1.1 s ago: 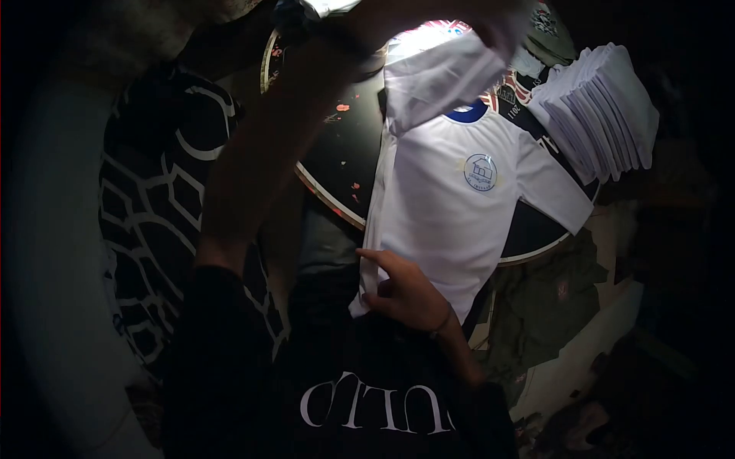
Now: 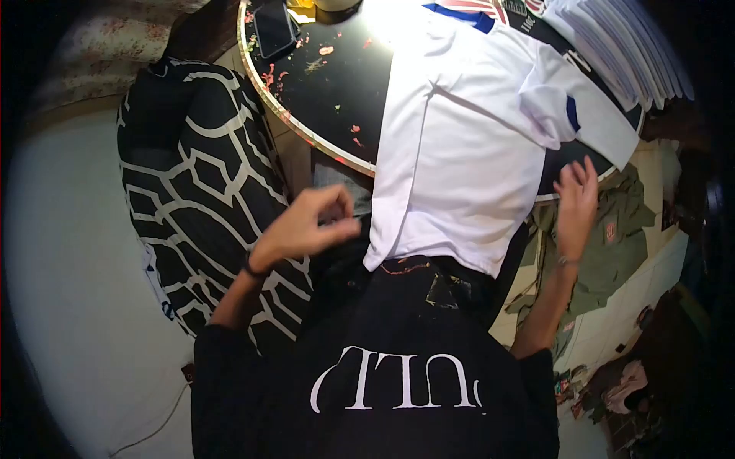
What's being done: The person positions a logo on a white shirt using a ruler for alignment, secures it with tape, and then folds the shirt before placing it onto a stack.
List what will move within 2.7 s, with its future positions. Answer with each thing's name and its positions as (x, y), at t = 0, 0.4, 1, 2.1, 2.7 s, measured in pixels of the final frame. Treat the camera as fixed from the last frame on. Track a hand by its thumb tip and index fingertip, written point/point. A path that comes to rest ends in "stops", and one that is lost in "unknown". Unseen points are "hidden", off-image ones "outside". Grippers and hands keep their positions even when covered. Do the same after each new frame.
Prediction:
white shirt with blue collar: (465, 143) (464, 151) (461, 152) (458, 127) (471, 124)
left hand: (360, 224)/(350, 213) (365, 237)/(357, 230) (374, 266)/(383, 256) unknown
right hand: (568, 168)/(574, 154) (479, 278)/(465, 255) (562, 168)/(567, 165) (575, 101)/(583, 92) (578, 100)/(588, 94)

